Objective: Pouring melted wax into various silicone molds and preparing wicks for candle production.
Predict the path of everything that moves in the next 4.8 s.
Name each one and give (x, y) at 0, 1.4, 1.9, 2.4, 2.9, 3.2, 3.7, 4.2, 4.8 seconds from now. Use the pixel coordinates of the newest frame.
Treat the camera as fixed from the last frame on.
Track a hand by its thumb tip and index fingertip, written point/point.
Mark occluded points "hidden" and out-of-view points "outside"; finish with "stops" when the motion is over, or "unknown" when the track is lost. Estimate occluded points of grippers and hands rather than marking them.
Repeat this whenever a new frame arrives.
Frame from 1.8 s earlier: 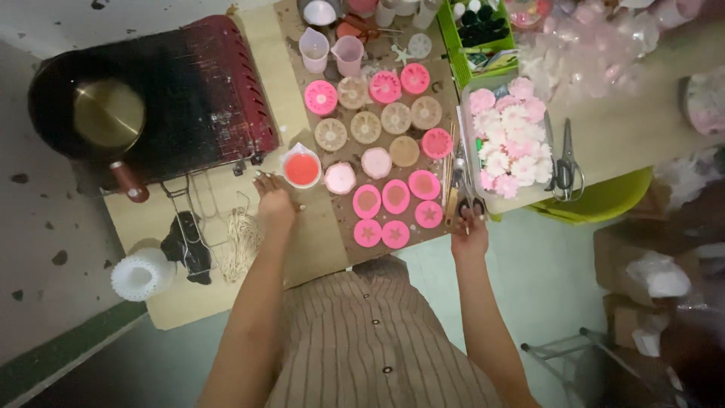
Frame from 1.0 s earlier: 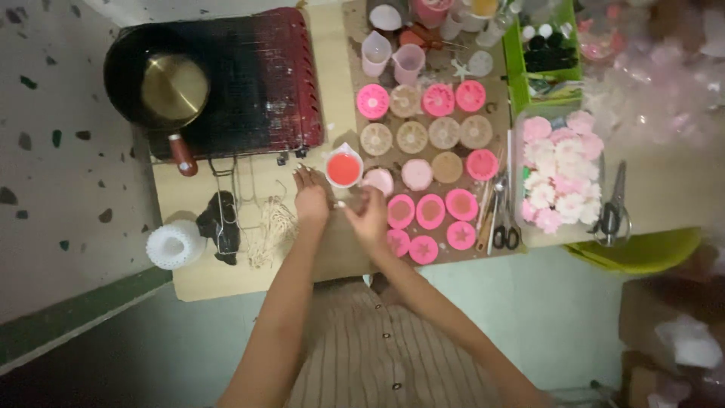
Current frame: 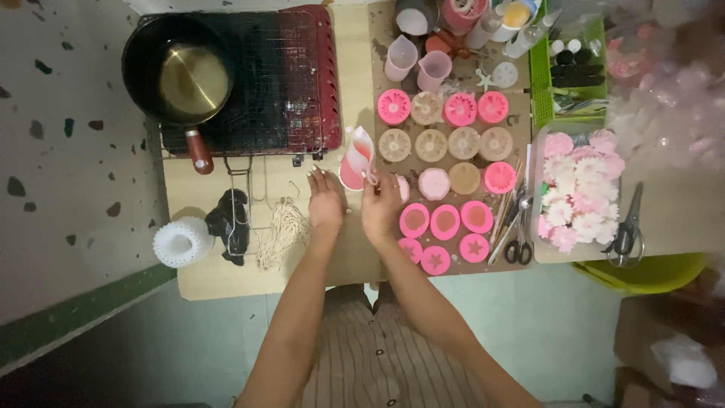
translucent plastic pouring cup with pink wax: (358, 158) (436, 126) (436, 128) (438, 126) (439, 124) (441, 125) (441, 123) (443, 120) (469, 122)
right hand: (370, 178)/(373, 174) (459, 124)/(456, 113) (457, 123)/(454, 112) (458, 122)/(454, 111) (460, 121)/(456, 109) (462, 119)/(459, 107) (463, 118)/(458, 107) (466, 116)/(465, 106) (493, 119)/(494, 107)

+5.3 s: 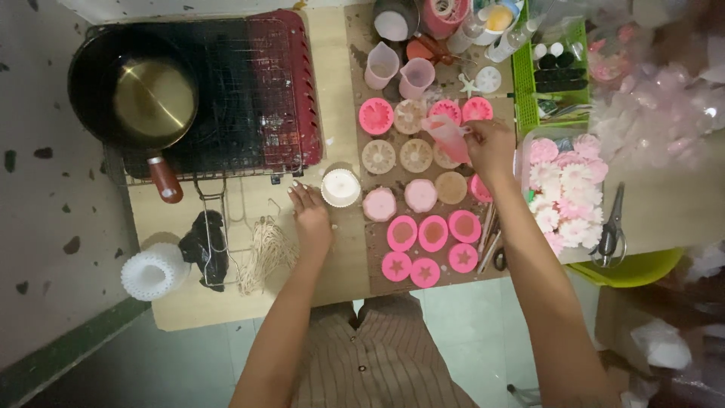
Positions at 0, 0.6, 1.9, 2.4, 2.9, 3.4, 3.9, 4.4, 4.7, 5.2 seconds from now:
translucent plastic pouring cup with pink wax: (447, 137) (452, 137) (473, 125) (479, 137) (478, 138) (484, 137) (484, 137) (485, 136) (486, 137) (506, 130)
left hand: (331, 223)/(306, 186) (323, 218)/(305, 185) (324, 216)/(307, 186) (326, 220)/(306, 185) (332, 224)/(305, 186) (317, 213)/(305, 183) (313, 210)/(303, 184) (318, 212)/(302, 182) (317, 210)/(304, 185) (332, 227)/(303, 187)
right hand: (468, 137)/(466, 125) (475, 136)/(472, 123) (494, 124)/(499, 119) (503, 136)/(499, 121) (500, 137)/(498, 123) (507, 135)/(503, 121) (509, 134)/(504, 120) (510, 133)/(505, 117) (510, 135)/(503, 118) (528, 129)/(533, 120)

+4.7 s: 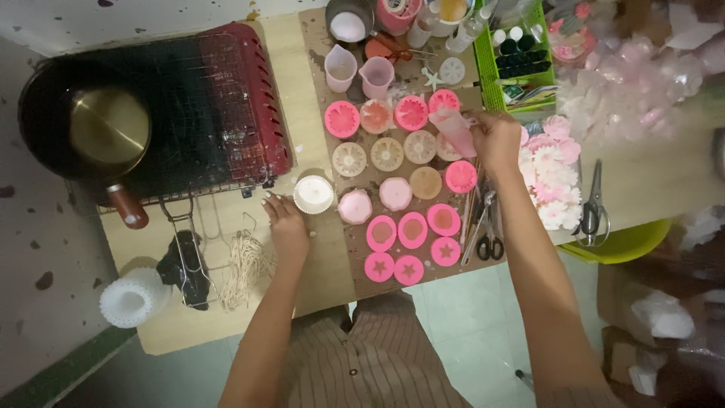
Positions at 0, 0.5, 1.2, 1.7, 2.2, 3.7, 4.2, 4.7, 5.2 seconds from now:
translucent plastic pouring cup with pink wax: (454, 131) (473, 123) (474, 131) (475, 132) (477, 132) (481, 131) (487, 140) (405, 176) (381, 176)
left hand: (295, 220)/(279, 195) (311, 235)/(277, 198) (308, 231)/(279, 196) (300, 224)/(280, 194) (302, 224)/(278, 193) (292, 219)/(278, 193) (304, 225)/(279, 193) (308, 234)/(279, 199) (308, 231)/(281, 198)
right hand: (478, 127)/(469, 112) (495, 120)/(499, 111) (496, 123)/(497, 115) (496, 125)/(496, 115) (499, 125)/(499, 117) (504, 127)/(507, 117) (510, 144)/(516, 135) (428, 172)/(423, 165) (399, 174)/(391, 166)

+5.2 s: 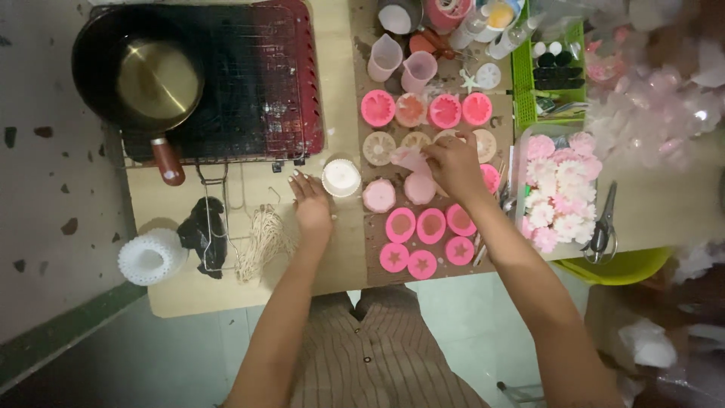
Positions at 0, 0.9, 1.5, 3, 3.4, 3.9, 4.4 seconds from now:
translucent plastic pouring cup with pink wax: (412, 161) (413, 159) (413, 158) (447, 157) (427, 155) (412, 150) (411, 150)
right hand: (430, 161)/(424, 152) (432, 158)/(425, 152) (434, 156)/(428, 148) (475, 156)/(469, 146) (449, 152)/(444, 145) (431, 149)/(425, 141) (431, 148)/(425, 140)

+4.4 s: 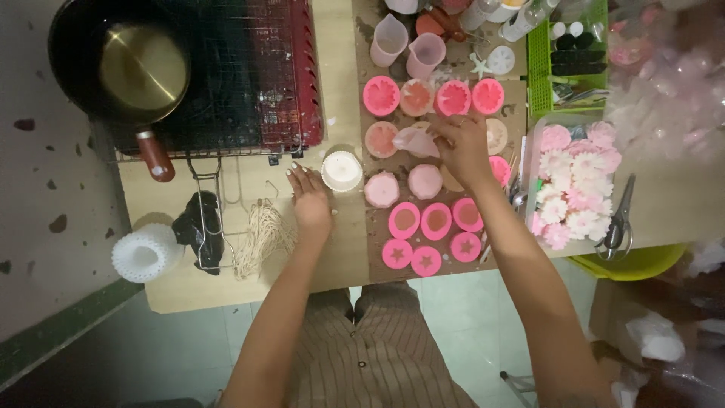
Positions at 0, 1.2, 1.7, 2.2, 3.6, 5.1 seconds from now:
translucent plastic pouring cup with pink wax: (416, 142) (459, 149) (457, 153) (453, 148) (455, 145) (432, 153)
left hand: (320, 198)/(306, 167) (328, 206)/(305, 168) (320, 198)/(308, 165) (327, 204)/(306, 167) (325, 205)/(307, 168) (324, 221)/(315, 210)
right hand: (436, 139)/(430, 131) (479, 151)/(475, 142) (477, 152)/(474, 143) (470, 149)/(466, 143) (471, 147)/(463, 138) (451, 156)/(456, 148)

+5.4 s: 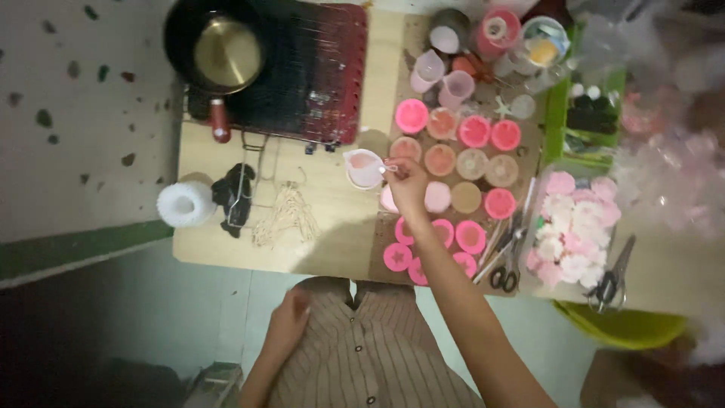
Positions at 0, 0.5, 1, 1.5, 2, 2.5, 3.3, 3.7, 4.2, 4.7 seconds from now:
translucent plastic pouring cup with pink wax: (364, 167) (341, 180) (272, 229) (260, 197) stops
black saucepan with wooden handle: (216, 44) (216, 44) (216, 44) (238, 42) (266, 35) (372, 130) (413, 165) (416, 164) (430, 158) (433, 148)
left hand: (310, 307)/(303, 299) (295, 360)/(296, 364) (279, 333)/(283, 340) (237, 312)/(239, 302) (303, 256)/(303, 235) (319, 234)/(327, 205) (303, 240)/(316, 229) (272, 260)/(290, 249) (266, 259)/(285, 251) (263, 262)/(285, 256)
right hand: (383, 170)/(388, 164) (360, 189)/(364, 182) (305, 221)/(312, 201) (187, 116)/(202, 124) (219, 122)/(229, 130) (325, 213)/(333, 217) (375, 231)/(382, 238) (379, 230)/(385, 239) (386, 230)/(393, 234) (386, 228)/(393, 230)

